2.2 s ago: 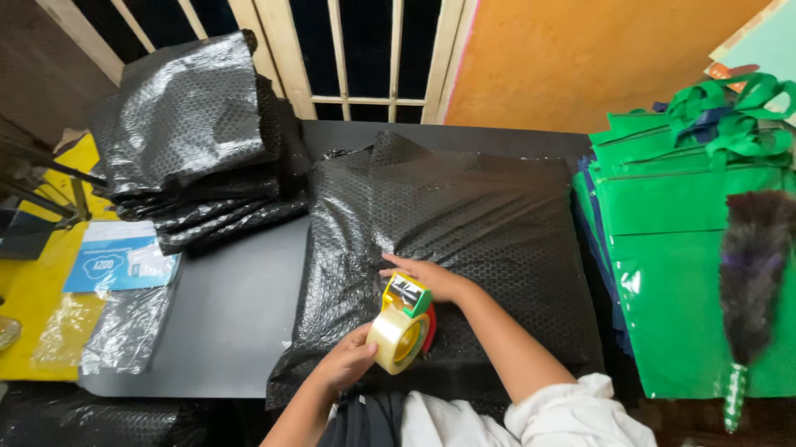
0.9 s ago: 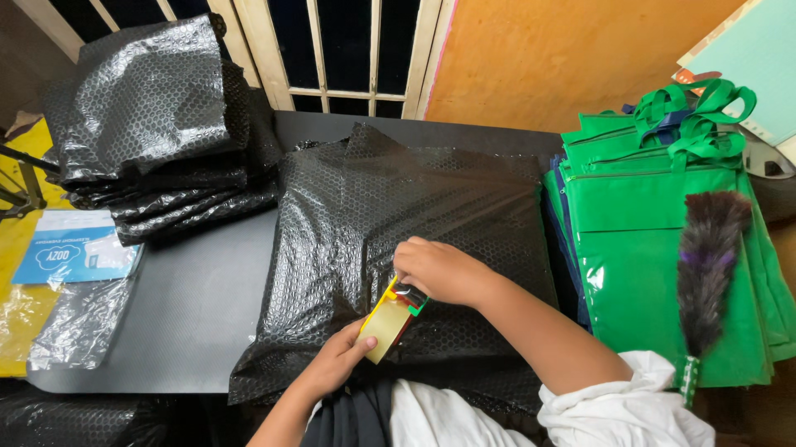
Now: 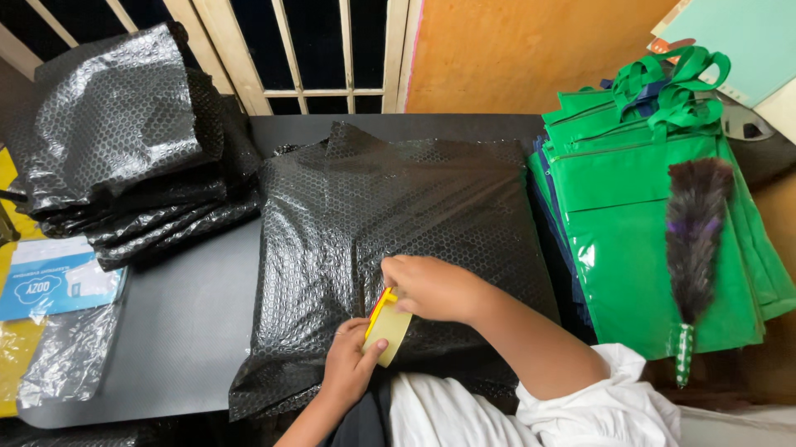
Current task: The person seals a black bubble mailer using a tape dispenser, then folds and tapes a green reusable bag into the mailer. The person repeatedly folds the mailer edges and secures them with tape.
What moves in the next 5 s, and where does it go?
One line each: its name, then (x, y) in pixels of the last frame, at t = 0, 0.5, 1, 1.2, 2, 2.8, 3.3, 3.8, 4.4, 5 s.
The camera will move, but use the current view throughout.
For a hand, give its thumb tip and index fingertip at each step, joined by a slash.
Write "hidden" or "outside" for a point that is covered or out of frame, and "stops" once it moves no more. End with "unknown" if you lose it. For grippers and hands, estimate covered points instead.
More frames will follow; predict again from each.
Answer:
yellow tape dispenser with tape roll: (388, 327) (392, 327) (395, 321) (395, 319) (389, 336) (379, 341) (149, 312) (113, 345) (130, 347) (130, 347)
clear tape strip: hidden hidden hidden (423, 257) (414, 284) (467, 273) (439, 286) (436, 282) (427, 288) (346, 253)
left hand: (384, 340)/(386, 332) (399, 361)/(375, 354) (383, 342)/(366, 344) (383, 356)/(368, 348) (375, 378)/(376, 361) (368, 390)/(370, 372) (178, 348)/(152, 363) (193, 320)/(154, 319) (346, 280)/(329, 276) (334, 278)/(321, 286)
right hand: (402, 309)/(396, 289) (402, 306)/(397, 301) (415, 286)/(410, 265) (421, 252)/(419, 223) (412, 282)/(414, 261) (464, 275)/(476, 259) (442, 281)/(439, 266) (440, 271)/(436, 265) (424, 280)/(422, 264) (343, 246)/(356, 234)

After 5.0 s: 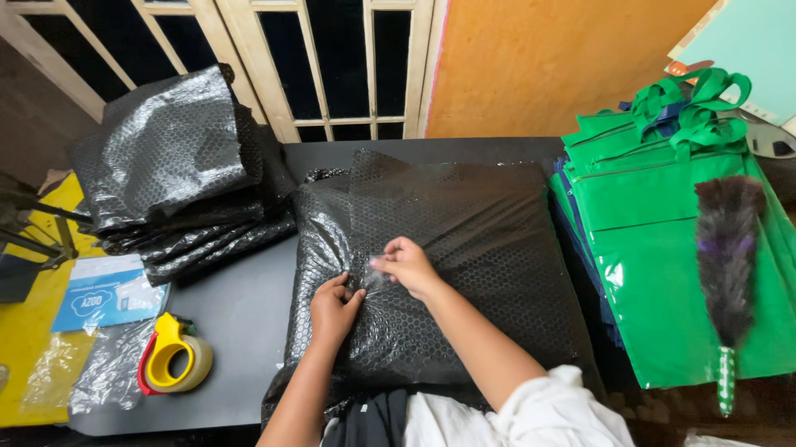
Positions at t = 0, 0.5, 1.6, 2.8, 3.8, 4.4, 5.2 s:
black bubble mailer package: (433, 276) (433, 276) (433, 276) (433, 276) (433, 276) (441, 278) (472, 251)
clear tape strip: (374, 269) (353, 272) (351, 271) (339, 273) (346, 269) hidden hidden
left hand: (362, 294)/(351, 302) (361, 295)/(346, 304) (364, 296)/(348, 281) (343, 274)/(335, 275) (351, 288)/(330, 264) (314, 328)/(298, 314) (344, 366)/(321, 331)
right hand: (372, 262)/(385, 251) (355, 266)/(367, 257) (354, 266)/(362, 267) (343, 317)/(351, 267) (374, 328)/(373, 276) (561, 311)/(563, 296) (571, 327)/(607, 276)

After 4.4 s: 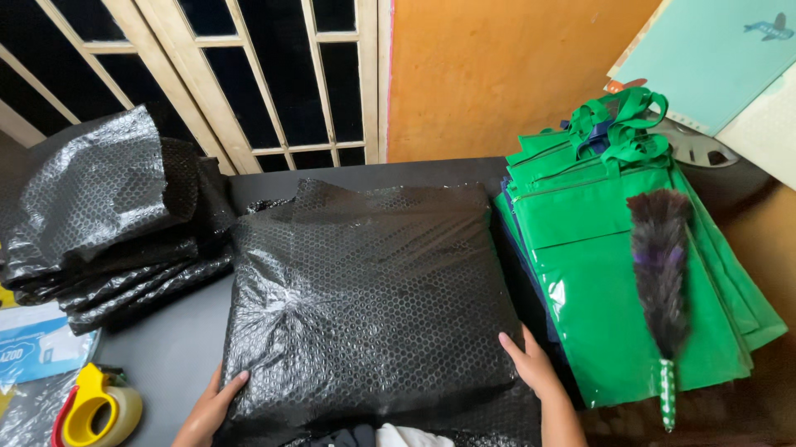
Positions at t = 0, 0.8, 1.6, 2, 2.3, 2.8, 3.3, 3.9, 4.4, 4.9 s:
yellow tape dispenser with tape roll: (98, 410) (98, 410) (99, 408) (110, 402) outside outside outside outside outside outside
black bubble mailer package: (371, 310) (402, 281) (349, 280) stops
left hand: (244, 371)/(232, 356) (285, 407)/(261, 371) (129, 429)/(97, 428) (129, 423)/(118, 426) outside outside outside outside outside outside
right hand: (502, 335)/(507, 318) (515, 350)/(548, 295) outside outside (215, 434)/(205, 430) (121, 446)/outside outside (206, 429)/(193, 423) outside outside/(189, 421)

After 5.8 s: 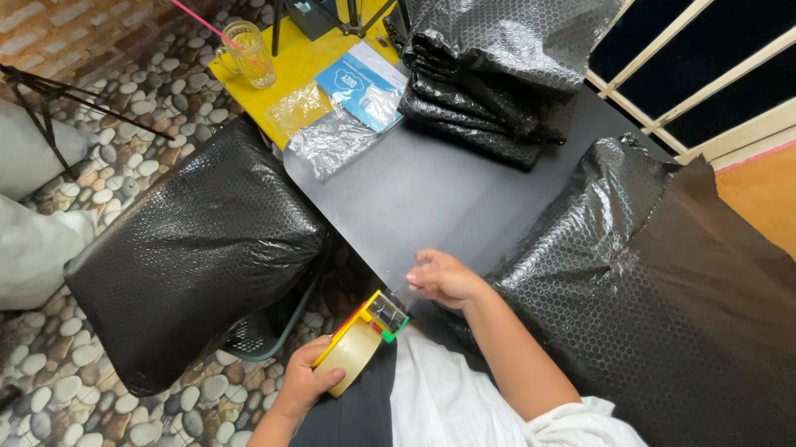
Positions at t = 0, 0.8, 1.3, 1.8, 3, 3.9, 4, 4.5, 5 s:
yellow tape dispenser with tape roll: (359, 344) (263, 329) (306, 326) (327, 326) (364, 352) (373, 345) (374, 341) (383, 334) (375, 341)
clear tape strip: (404, 292) (392, 307) (399, 302) (398, 306) hidden hidden hidden hidden hidden
left hand: (346, 369)/(345, 363) (250, 366)/(255, 348) (294, 354)/(298, 338) (317, 349)/(322, 349) (354, 373)/(337, 378) (371, 379)/(370, 364) (376, 379)/(369, 363) (387, 351)/(378, 345) (366, 368)/(358, 363)
right hand: (410, 280)/(416, 263) (397, 308)/(414, 294) (400, 304)/(413, 288) (403, 296)/(419, 280) (398, 313)/(387, 310) (399, 325)/(400, 298) (402, 322)/(406, 295) (423, 312)/(438, 293) (440, 279)/(454, 253)

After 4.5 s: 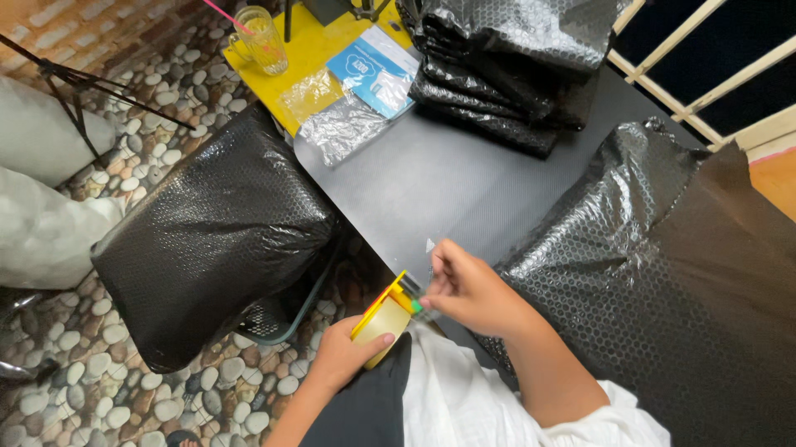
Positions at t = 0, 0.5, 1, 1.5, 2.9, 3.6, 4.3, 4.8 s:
yellow tape dispenser with tape roll: (387, 320) (378, 326) (362, 331) (329, 330) (327, 322) (356, 336) (365, 337) (365, 335)
clear tape strip: hidden (435, 274) (409, 279) (381, 289) (383, 273) stops
left hand: (390, 337)/(382, 331) (368, 353)/(361, 348) (341, 359)/(349, 357) (315, 366)/(323, 344) (312, 356)/(319, 349) (346, 364)/(319, 365) (358, 354)/(355, 336) (363, 361)/(360, 356)
right hand: (425, 298)/(440, 279) (446, 267)/(461, 241) (411, 272)/(414, 249) (387, 288)/(393, 270) (397, 236)/(405, 229) (391, 296)/(380, 295) (394, 314)/(391, 313) (402, 303)/(405, 282)

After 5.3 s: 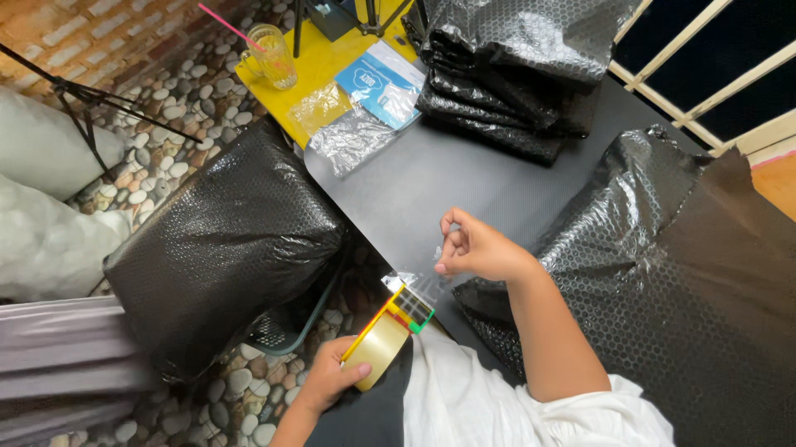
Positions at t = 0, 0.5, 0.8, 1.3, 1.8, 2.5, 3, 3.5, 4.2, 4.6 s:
yellow tape dispenser with tape roll: (386, 338) (372, 334) (358, 347) (343, 349) (296, 335) (321, 328) (327, 327) (332, 326) (354, 336) (357, 338)
clear tape strip: (430, 283) (402, 277) (396, 288) (381, 288) (381, 254) (374, 258) (373, 252) stops
left hand: (370, 365)/(372, 361) (348, 363)/(358, 344) (335, 378)/(350, 350) (327, 381)/(341, 365) (279, 373)/(287, 342) (305, 358)/(315, 337) (311, 355)/(320, 336) (317, 353)/(327, 338) (340, 359)/(340, 362) (344, 362)/(348, 358)
right hand: (437, 269)/(447, 239) (404, 286)/(397, 274) (393, 299)/(387, 286) (387, 297)/(386, 280) (390, 256)/(392, 246) (387, 262)/(385, 256) (392, 264)/(376, 241) (375, 239)/(381, 219) (382, 284)/(367, 284) (400, 291)/(384, 286)

